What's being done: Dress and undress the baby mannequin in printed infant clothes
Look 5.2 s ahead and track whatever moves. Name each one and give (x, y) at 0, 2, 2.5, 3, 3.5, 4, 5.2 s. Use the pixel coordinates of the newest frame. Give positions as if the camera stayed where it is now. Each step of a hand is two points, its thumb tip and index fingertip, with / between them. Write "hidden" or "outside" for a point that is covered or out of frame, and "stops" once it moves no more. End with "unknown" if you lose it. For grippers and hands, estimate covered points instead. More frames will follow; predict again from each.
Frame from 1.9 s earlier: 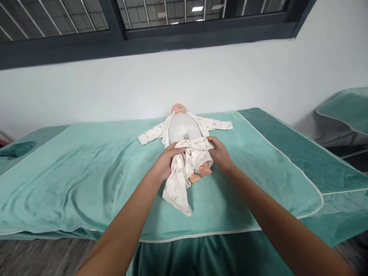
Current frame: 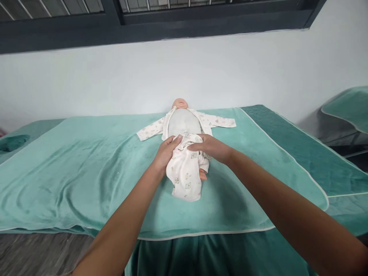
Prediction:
white printed baby pants: (186, 165) (189, 168) (192, 189) (186, 184) (183, 177) (180, 172) (187, 158)
left hand: (183, 135)/(182, 142) (185, 153)/(189, 151) (189, 185)/(183, 176) (181, 177)/(179, 170) (173, 169)/(173, 164) (167, 158)/(171, 159) (170, 145)/(171, 146)
right hand: (187, 149)/(185, 146) (182, 152)/(184, 153) (191, 168)/(192, 168) (190, 167)/(192, 169) (191, 174)/(190, 170) (188, 160)/(187, 161) (188, 133)/(187, 140)

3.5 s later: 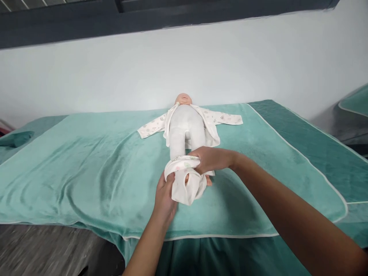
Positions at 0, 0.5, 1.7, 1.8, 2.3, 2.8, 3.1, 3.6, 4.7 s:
white printed baby pants: (185, 178) (182, 172) (189, 157) (187, 160) (189, 163) stops
left hand: (174, 169)/(175, 164) (168, 158)/(172, 158) (171, 144)/(172, 144) (167, 141)/(169, 144) (170, 122)/(168, 125) (167, 124)/(168, 125) (163, 118)/(164, 126) (150, 130)/(148, 134) (147, 134)/(148, 131)
right hand: (193, 175)/(192, 171) (190, 160)/(190, 161) (191, 131)/(189, 138) (192, 130)/(190, 135) (203, 121)/(203, 122) (205, 119)/(206, 120) (204, 118)/(206, 122) (229, 124)/(231, 126) (204, 152)/(204, 148)

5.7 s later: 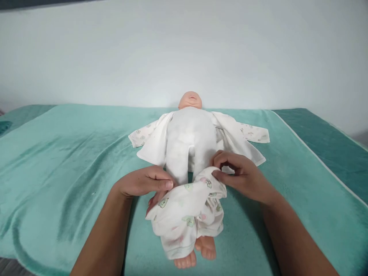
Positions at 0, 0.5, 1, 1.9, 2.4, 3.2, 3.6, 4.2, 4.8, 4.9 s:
white printed baby pants: (188, 210) (193, 208) (191, 197) (191, 193) (193, 194) (193, 192) (193, 190) (194, 186) stops
left hand: (174, 185)/(160, 202) (180, 186)/(180, 192) (168, 156)/(156, 169) (170, 159)/(165, 166) (171, 174)/(176, 165) (165, 148)/(164, 146) (167, 147)/(166, 145) (166, 134)/(163, 140) (175, 141)/(177, 137) (175, 140)/(177, 136)
right hand: (213, 171)/(217, 172) (207, 163)/(209, 165) (211, 157)/(215, 157) (215, 162)/(217, 157) (207, 169)/(203, 153) (217, 153)/(218, 148) (217, 147)/(218, 143) (215, 139)/(218, 146) (214, 140)/(217, 142) (213, 135)/(217, 139)

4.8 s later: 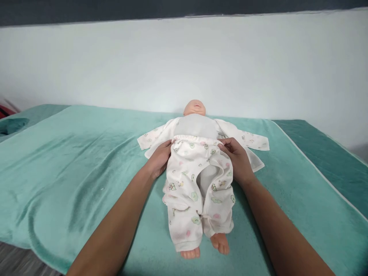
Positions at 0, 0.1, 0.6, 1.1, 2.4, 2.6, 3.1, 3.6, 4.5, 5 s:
left hand: (182, 144)/(183, 141) (182, 143)/(183, 140) (175, 138)/(175, 135) (175, 127)/(169, 134) (181, 135)/(184, 140) (179, 135)/(184, 141) (178, 133)/(186, 139) (177, 131)/(185, 137) (176, 133)/(178, 133) (180, 145)/(183, 135)
right hand: (217, 145)/(220, 147) (217, 140)/(220, 144) (212, 133)/(214, 137) (211, 129)/(212, 133) (211, 142)/(217, 149) unknown

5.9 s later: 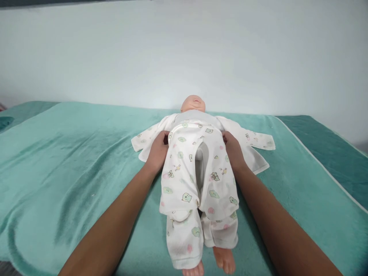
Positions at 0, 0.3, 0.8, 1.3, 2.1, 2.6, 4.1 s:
white printed baby pants: (198, 184) (198, 186) (196, 189) (196, 181) (197, 175) stops
white printed baby shirt: (237, 134) (237, 134) (237, 134) (237, 134) (237, 134) (237, 134) (233, 126)
left hand: (177, 141)/(176, 138) (172, 131)/(175, 130) (179, 132)/(178, 133) (176, 119)/(173, 123) (176, 114)/(173, 119) (177, 117)/(185, 116) (150, 130)/(151, 130)
right hand: (212, 141)/(216, 140) (218, 132)/(217, 132) (210, 134)/(212, 136) (209, 124)/(213, 127) (207, 115)/(211, 121) (206, 115)/(202, 116) (212, 140)/(213, 141)

